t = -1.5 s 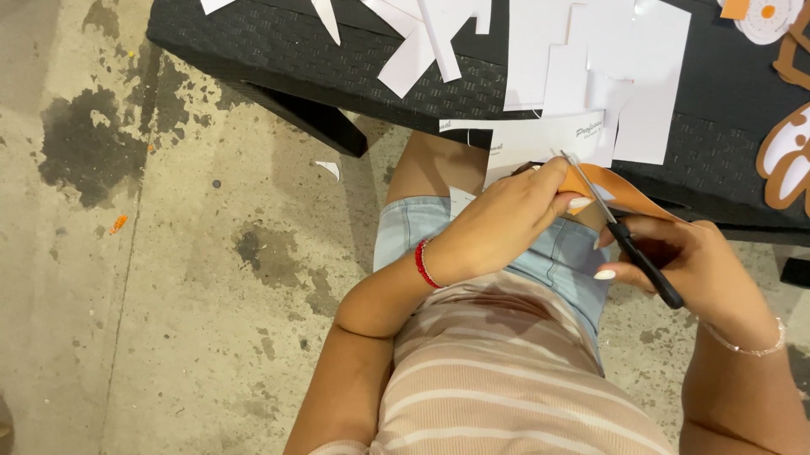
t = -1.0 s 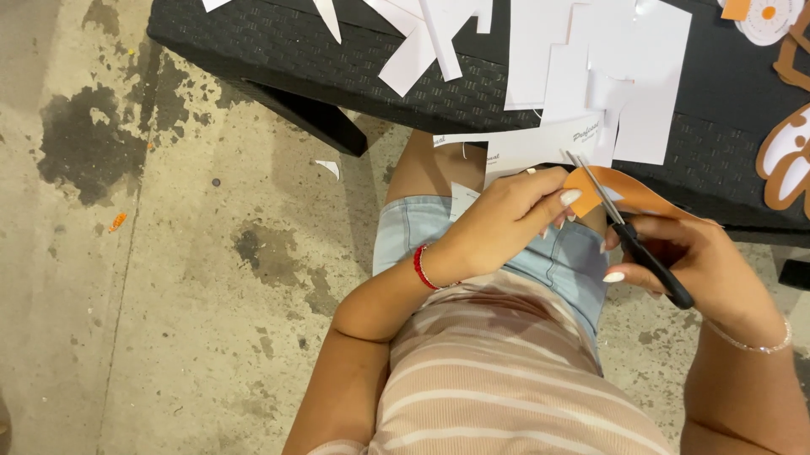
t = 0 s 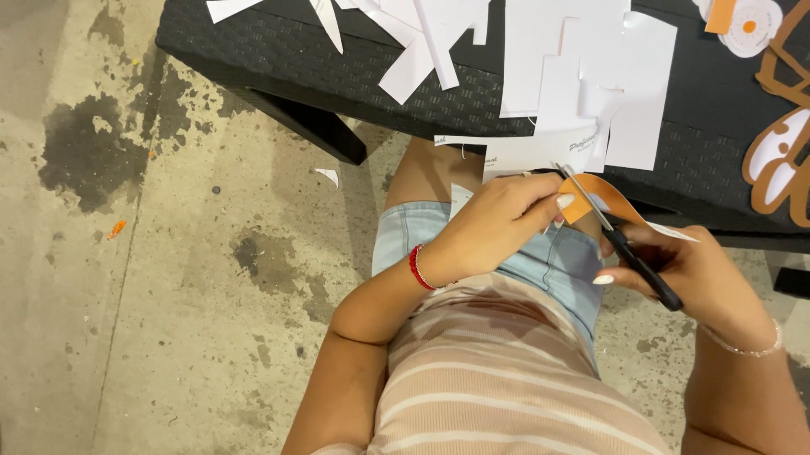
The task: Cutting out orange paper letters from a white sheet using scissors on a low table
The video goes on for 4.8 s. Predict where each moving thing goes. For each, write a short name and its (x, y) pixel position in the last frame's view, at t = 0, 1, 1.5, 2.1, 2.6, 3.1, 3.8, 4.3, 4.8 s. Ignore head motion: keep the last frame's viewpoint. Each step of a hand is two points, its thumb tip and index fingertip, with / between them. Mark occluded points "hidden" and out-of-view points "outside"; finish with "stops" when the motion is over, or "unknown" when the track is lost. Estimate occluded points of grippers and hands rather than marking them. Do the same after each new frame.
black-handled scissors: (614, 236) (586, 235) (585, 231) (583, 236) (586, 240) (586, 234) (578, 238) stops
orange paper letter a: (607, 200) (603, 204) (615, 198) (609, 211) (619, 214) (620, 207) (608, 213) (619, 219) (623, 208)
white paper offcut with printed back: (528, 153) (526, 150) (523, 155) (527, 152) (532, 162) (528, 171) (527, 147) (529, 155) (527, 155)
left hand: (557, 200)/(555, 224) (557, 196)/(541, 228) (564, 197)/(550, 230) (567, 193)/(569, 210) (570, 199)/(572, 217) (569, 210)/(569, 217) (561, 204)/(567, 192) (563, 206)/(567, 199) (560, 205)/(562, 197)
right hand: (601, 283)/(606, 267) (569, 270)/(562, 256) (560, 263)/(561, 257) (545, 280)/(544, 249) (550, 253)/(559, 249) (547, 253)/(556, 251) stops

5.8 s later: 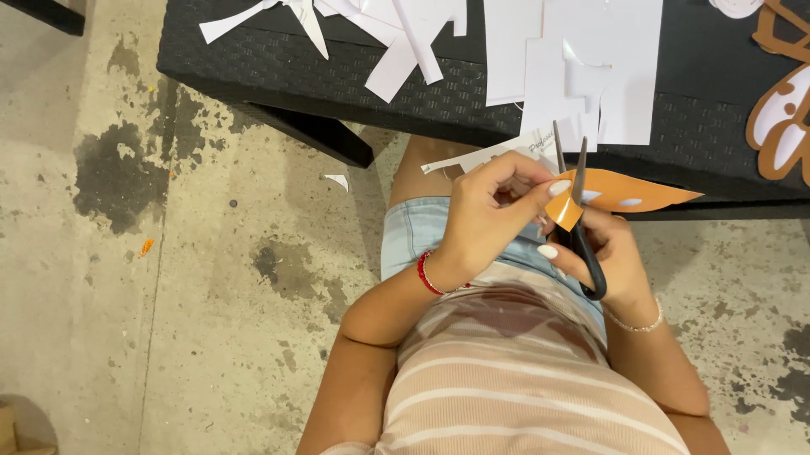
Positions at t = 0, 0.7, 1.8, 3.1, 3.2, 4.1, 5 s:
orange paper letter a: (613, 192) (619, 167) (619, 152) (597, 138) (595, 140) (573, 158) (566, 162)
white paper offcut with printed back: (513, 150) (526, 153) (552, 136) (544, 140) (547, 133) (602, 165) (607, 157)
left hand: (561, 185)/(557, 181) (555, 186)/(555, 185) (566, 168)/(560, 162) (560, 176)/(556, 182) (560, 164)/(555, 172) (554, 180)/(549, 202) (546, 166)/(543, 161)
right hand: (537, 240)/(547, 240) (540, 234)/(547, 232) (540, 233)/(545, 228) (530, 231)/(539, 227) stops

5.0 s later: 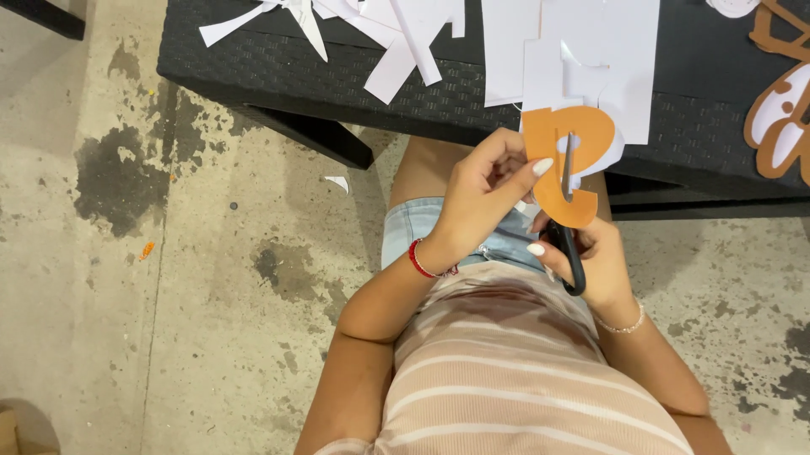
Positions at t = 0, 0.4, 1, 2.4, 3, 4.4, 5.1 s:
black-handled scissors: (564, 225) (562, 226) (572, 221) (566, 228) (567, 228) (571, 228) (580, 221)
orange paper letter a: (564, 162) (566, 163) (541, 181) (546, 196) (550, 197) (551, 197) (559, 212)
white paper offcut with printed back: (605, 157) (601, 163) (529, 211) (570, 111) (574, 113) (578, 122) (597, 136)
left hand: (544, 166)/(542, 161) (534, 167)/(521, 162) (527, 184)/(491, 123) (542, 203)/(522, 165) (541, 203)/(520, 164) (532, 199)/(523, 149) (540, 206)/(509, 116)
right hand: (528, 246)/(534, 228) (532, 248)/(538, 234) (538, 246)/(543, 227) (529, 245)/(536, 230) (538, 244)/(542, 234) (540, 252)/(546, 238) (547, 252)/(556, 231)

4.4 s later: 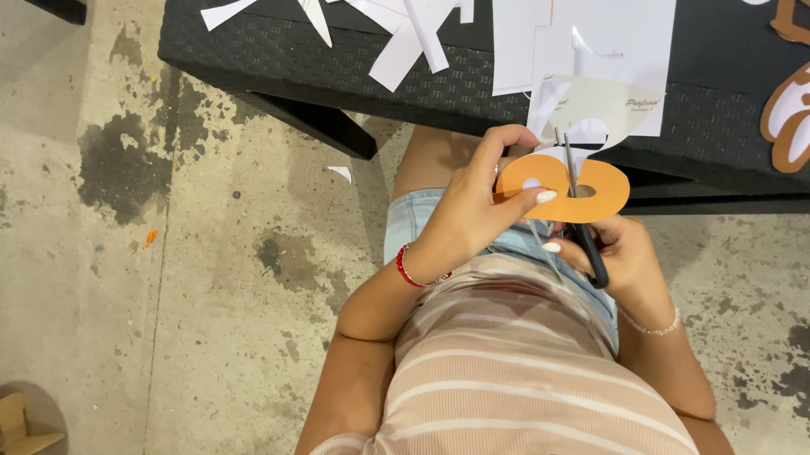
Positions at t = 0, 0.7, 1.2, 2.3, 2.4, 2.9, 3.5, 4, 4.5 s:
black-handled scissors: (578, 221) (589, 214) (585, 212) (593, 214) stops
orange paper letter a: (561, 188) (568, 204) (565, 205) (566, 215) (567, 215) (556, 214) (548, 211) stops
white paper offcut with printed back: (591, 111) (611, 126) (620, 133) (627, 157) (624, 148) (617, 148) (616, 146) (623, 135) (613, 138)
left hand: (541, 191)/(532, 139) (550, 198)/(519, 104) (544, 197)/(521, 100) (555, 196)/(510, 101) (553, 196)/(512, 102) (542, 196)/(517, 96) (546, 194)/(528, 91) (555, 192)/(503, 106) (552, 190)/(498, 103)
right hand: (546, 245)/(553, 231) (554, 245)/(563, 224) (556, 245)/(572, 231) (569, 249)/(585, 236) (568, 249)/(590, 240) (574, 253)/(569, 232) (563, 249)/(589, 257) (571, 243)/(597, 255) (570, 240)/(571, 232)

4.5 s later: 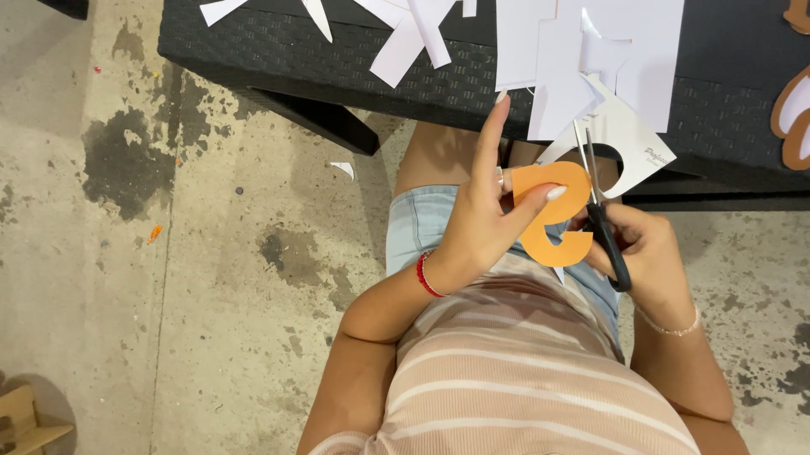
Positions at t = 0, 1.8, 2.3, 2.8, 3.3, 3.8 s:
black-handled scissors: (597, 214) outside outside (665, 22) (512, 64) (663, 59)
orange paper letter a: (552, 211) outside outside stops
white paper offcut with printed back: (618, 136) (567, 95) (574, 86) hidden outside outside
pile of white paper sheets: (587, 54) (587, 54) (587, 54) (587, 54) (498, 8) outside
left hand: (554, 189)/(501, 100) (518, 170)/(518, 152) (548, 86)/(513, 21) outside (359, 11)/outside outside
right hand: (573, 239)/(574, 230) outside outside outside (483, 111)/(519, 40) (632, 102)/(602, 54)

